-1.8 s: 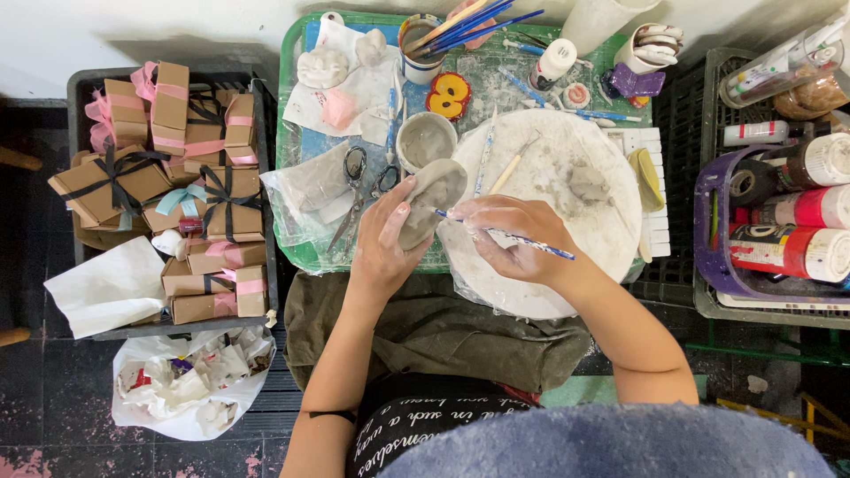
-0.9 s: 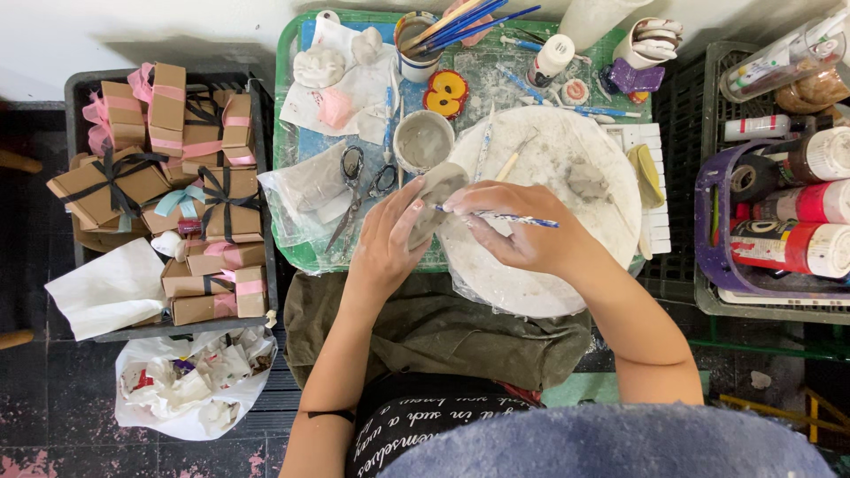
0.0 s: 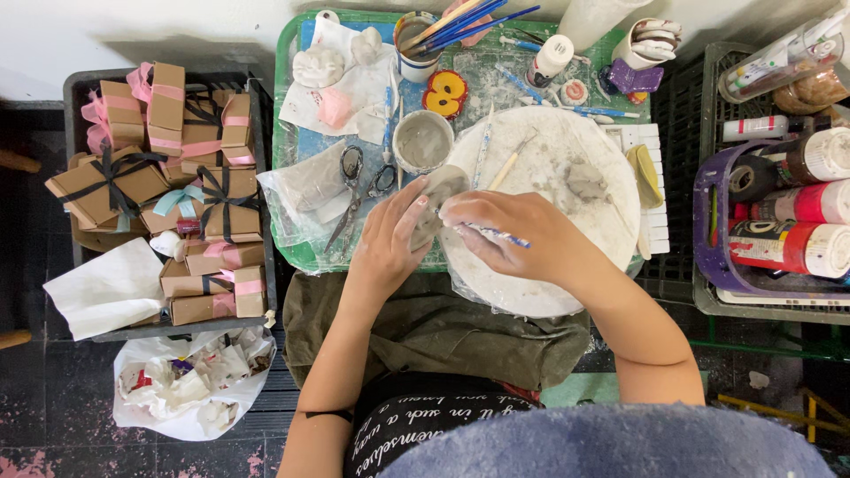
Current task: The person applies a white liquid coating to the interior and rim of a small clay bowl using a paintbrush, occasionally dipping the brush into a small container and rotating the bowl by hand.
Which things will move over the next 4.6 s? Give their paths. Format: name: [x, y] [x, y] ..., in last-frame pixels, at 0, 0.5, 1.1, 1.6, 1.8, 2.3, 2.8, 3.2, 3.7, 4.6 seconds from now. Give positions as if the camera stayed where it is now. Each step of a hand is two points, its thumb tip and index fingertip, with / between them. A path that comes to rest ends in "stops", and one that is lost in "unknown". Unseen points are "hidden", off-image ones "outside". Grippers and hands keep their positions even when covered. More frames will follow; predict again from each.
small oval clay bowl: [436, 202] [437, 202] [435, 203] [434, 203] [435, 203] [437, 204] [441, 203] [440, 203] [442, 203] [309, 204]
clay-smeared blue paintbrush: [489, 232] [485, 247] [496, 237] [503, 250] [479, 266] [521, 244] [502, 252] [503, 238] [509, 250] [443, 128]
left hand: [427, 238]/[421, 198] [429, 236]/[423, 197] [430, 237]/[418, 196] [436, 232]/[410, 205] [437, 230]/[414, 207] [439, 230]/[419, 207] [436, 225]/[428, 210] [435, 226]/[426, 209] [441, 229]/[428, 203] [347, 215]/[260, 222]
right hand: [462, 233]/[453, 215] [456, 245]/[447, 228] [471, 235]/[467, 223] [480, 241]/[478, 231] [469, 262]/[454, 248] [494, 234]/[492, 224] [473, 244]/[463, 225] [478, 234]/[470, 215] [480, 243]/[471, 227] [430, 134]/[423, 127]

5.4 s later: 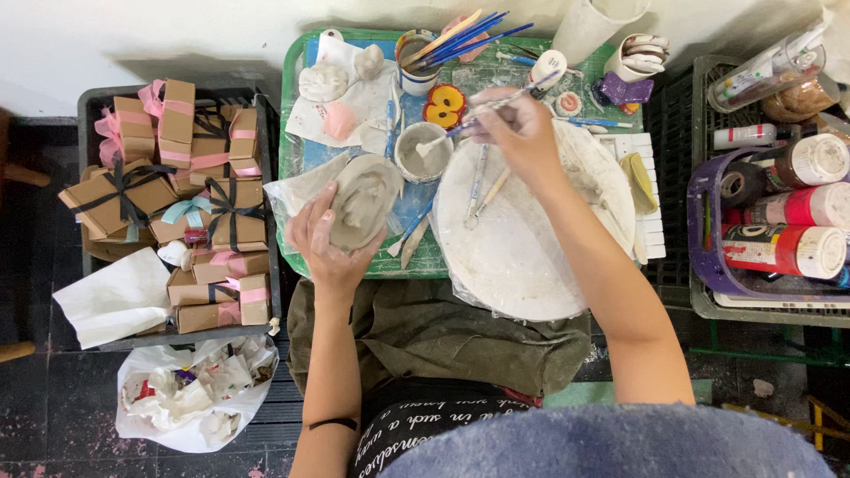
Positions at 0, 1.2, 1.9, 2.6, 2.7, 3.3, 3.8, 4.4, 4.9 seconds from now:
small oval clay bowl: [363, 202] [342, 188] [362, 197] [427, 204] [433, 207] [441, 206] stops
clay-smeared blue paintbrush: [489, 110] [459, 143] [478, 143] [540, 204] [532, 208] [517, 224] [532, 195] [510, 236] [522, 237]
left hand: [382, 217]/[331, 210] [374, 215]/[308, 173] [386, 219]/[326, 183] [439, 233]/[392, 206] [443, 236]/[399, 208] [444, 236]/[414, 208] [442, 240]/[422, 214] [443, 233]/[426, 209] [441, 233]/[424, 204]
right hand: [482, 111]/[477, 99] [459, 151]/[451, 140] [470, 153]/[460, 141] [521, 213]/[534, 200] [513, 215]/[525, 202] [487, 223]/[491, 216] [504, 205]/[505, 197] [483, 233]/[482, 225] [493, 230]/[499, 223]

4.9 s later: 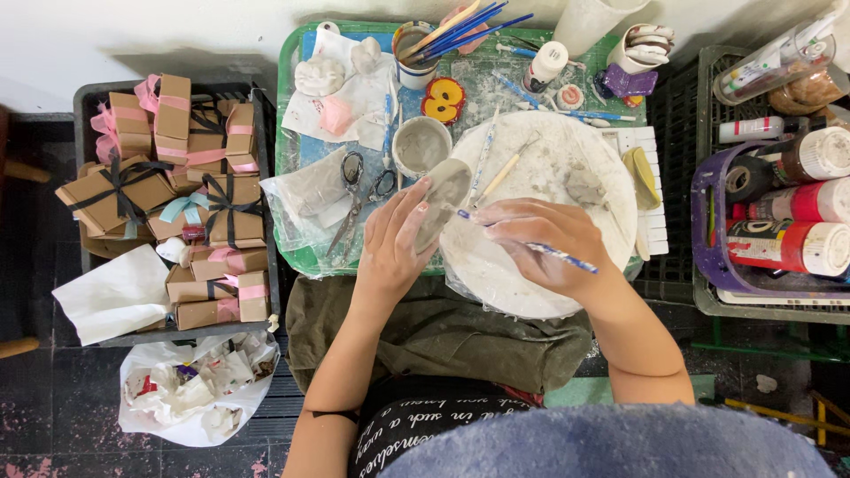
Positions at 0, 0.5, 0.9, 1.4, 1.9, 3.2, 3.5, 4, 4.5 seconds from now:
clay-smeared blue paintbrush: [521, 240] [503, 256] [519, 178] [493, 143] [535, 165] [528, 161] [525, 207] [476, 280] [454, 276]
left hand: [439, 234]/[420, 206] [436, 232]/[420, 201] [435, 232]/[421, 203] [439, 232]/[417, 200] [436, 234]/[412, 200] [438, 247]/[408, 193] [437, 242]/[409, 199] [436, 231]/[413, 197] [438, 226]/[413, 188]
right hand: [491, 233]/[497, 227] [488, 251]/[482, 246] [487, 186]/[500, 175] [469, 156]/[482, 142] [508, 166]/[525, 156] [526, 156]/[540, 151] [501, 208]/[522, 197] [449, 262]/[458, 259] [447, 256]/[445, 259]

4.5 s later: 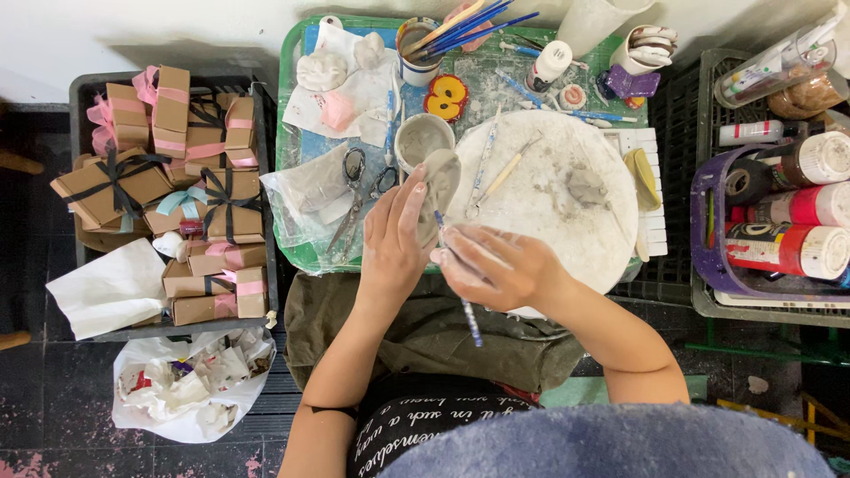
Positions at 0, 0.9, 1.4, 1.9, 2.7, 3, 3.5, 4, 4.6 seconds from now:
clay-smeared blue paintbrush: [457, 275] [538, 194] [530, 217] [438, 245] [504, 225] [488, 238] [558, 177] [584, 219] [581, 250]
left hand: [440, 224]/[417, 186] [435, 226]/[404, 189] [443, 227]/[399, 197] [437, 217]/[406, 196] [441, 223]/[416, 209] [442, 220]/[418, 199] [442, 218]/[405, 185] [456, 237]/[374, 182] [463, 235]/[393, 190]
right hand: [450, 254]/[448, 257] [514, 193]/[532, 183] [494, 213]/[520, 200] [441, 229]/[431, 219] [474, 211]/[485, 205] [457, 226]/[457, 216] [535, 179]/[551, 170] [581, 215]/[592, 207] [562, 243]/[589, 242]

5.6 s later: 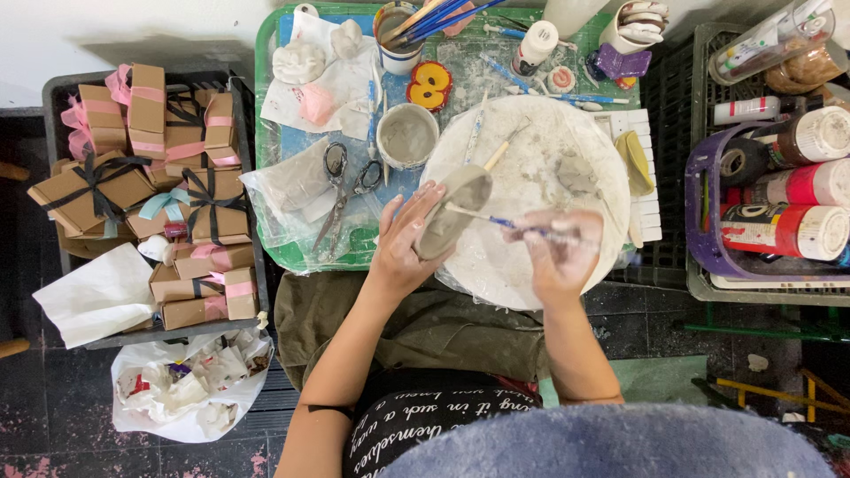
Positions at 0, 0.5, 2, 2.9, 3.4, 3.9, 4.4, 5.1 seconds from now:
clay-smeared blue paintbrush: [518, 227] [547, 199] [579, 230] [532, 260] [563, 246] [546, 250] [565, 219] [563, 212]
left hand: [450, 243]/[436, 207] [457, 260]/[426, 210] [451, 238]/[441, 212] [452, 235]/[433, 221] [448, 235]/[431, 220] stops
right hand: [531, 232]/[554, 221] [540, 205]/[563, 173] [563, 224]/[583, 215] [509, 249]/[535, 250] [541, 238]/[571, 236] [516, 237]/[540, 236] [557, 205]/[579, 205] [555, 200]/[571, 203]

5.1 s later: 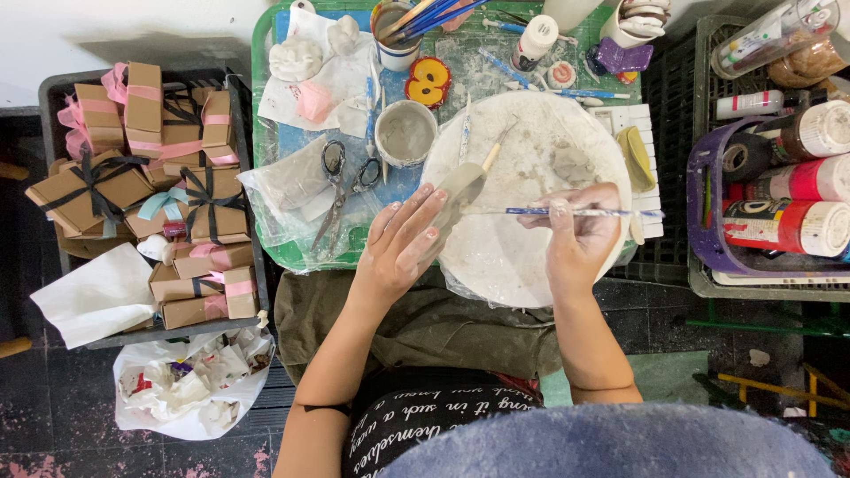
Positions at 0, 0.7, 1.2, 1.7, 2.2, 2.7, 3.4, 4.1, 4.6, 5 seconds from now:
small oval clay bowl: [453, 207] [449, 201] [448, 200] [443, 206] [446, 208] [442, 209] [435, 203] [432, 202] [442, 211] [448, 212]
clay-smeared blue paintbrush: [563, 212] [513, 276] [501, 294] [536, 265] [515, 272] [539, 239] [531, 244] [573, 219] [545, 219] [516, 241]
left hand: [442, 234]/[436, 223] [438, 222]/[436, 211] [439, 223]/[436, 212] [443, 238]/[423, 210] [448, 239]/[426, 211] [448, 244]/[414, 206] [446, 242]/[408, 196] [448, 243]/[399, 186] [453, 251]/[417, 187] [454, 256]/[432, 187]
right hand: [556, 201]/[571, 203] [474, 250]/[498, 253] [467, 274]/[487, 279] [505, 251]/[530, 249] [480, 254]/[503, 255] [513, 232]/[538, 227] [503, 232]/[531, 235] [560, 208]/[581, 210] [508, 211]/[548, 203] [483, 226]/[487, 217]

